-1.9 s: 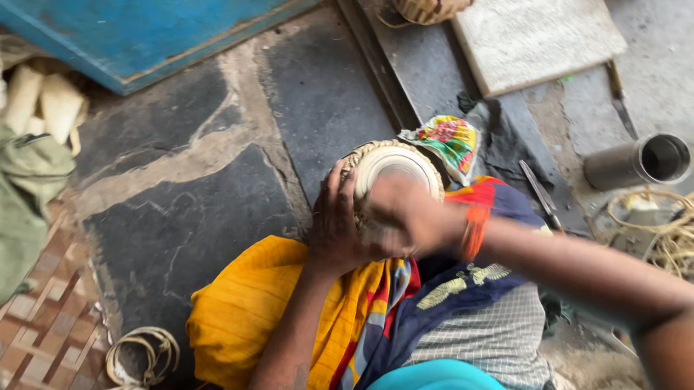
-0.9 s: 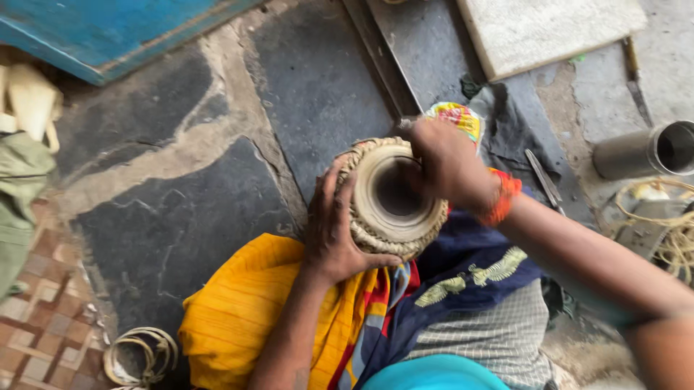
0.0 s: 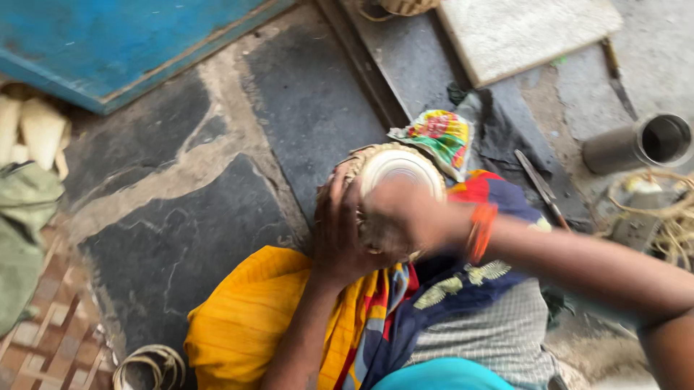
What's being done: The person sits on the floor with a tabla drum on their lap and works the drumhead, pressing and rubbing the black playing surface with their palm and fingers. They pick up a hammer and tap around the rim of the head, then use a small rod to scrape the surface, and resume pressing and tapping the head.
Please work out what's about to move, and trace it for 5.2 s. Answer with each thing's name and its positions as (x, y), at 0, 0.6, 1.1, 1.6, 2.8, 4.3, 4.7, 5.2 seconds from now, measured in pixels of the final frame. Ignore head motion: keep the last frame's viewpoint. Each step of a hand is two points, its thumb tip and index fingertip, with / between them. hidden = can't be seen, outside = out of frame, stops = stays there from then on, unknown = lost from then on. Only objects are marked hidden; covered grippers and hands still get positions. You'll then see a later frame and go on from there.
small tabla drum with braided rim: (390, 195) (393, 198) (374, 224) (379, 218) (382, 215) (385, 206) (385, 205) (377, 218)
left hand: (407, 251)/(353, 179) (400, 263)/(352, 186) (394, 274)/(335, 201) (396, 267)/(336, 193) (399, 262)/(337, 185) (395, 254)/(335, 177) (388, 237)/(331, 161) (378, 260)/(320, 180)
right hand: (382, 207)/(368, 169) (373, 225)/(361, 194) (366, 221)/(358, 196) (368, 209)/(364, 187) (361, 192)/(353, 154) (359, 196)/(331, 152) (346, 164)/(323, 142) (342, 165)/(324, 146)

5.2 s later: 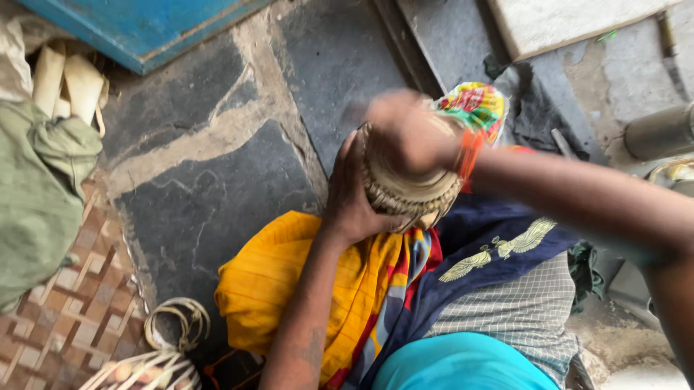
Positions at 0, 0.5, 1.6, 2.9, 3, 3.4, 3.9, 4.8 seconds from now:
small tabla drum with braided rim: (410, 175) (389, 194) (391, 188) (400, 186) (396, 192) stops
left hand: (408, 219)/(356, 133) (398, 231)/(349, 172) (368, 135)/(375, 129) (365, 140)/(373, 136) (365, 140)/(373, 136) (366, 143)/(369, 138) (355, 143)/(352, 144) (374, 141)/(385, 134)
right hand: (379, 120)/(363, 99) (376, 153)/(362, 130) (400, 206)/(387, 178) (387, 229)/(371, 203) (386, 204)/(376, 177) (371, 215)/(359, 190) (368, 216)/(371, 192) (393, 244)/(375, 214)

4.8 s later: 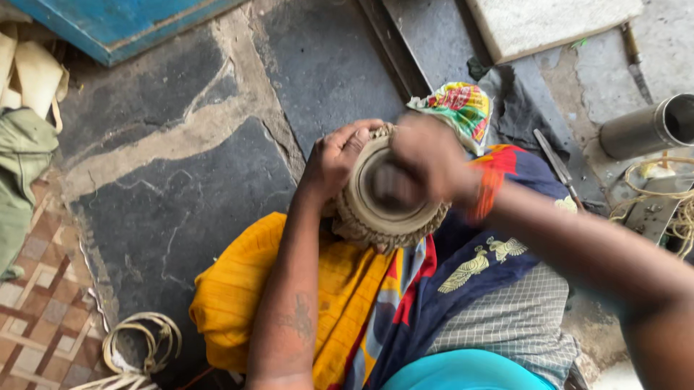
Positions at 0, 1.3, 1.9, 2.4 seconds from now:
right hand: (385, 241)/(366, 207) (395, 232)/(367, 190) (398, 233)/(374, 191) (382, 211)/(377, 174)

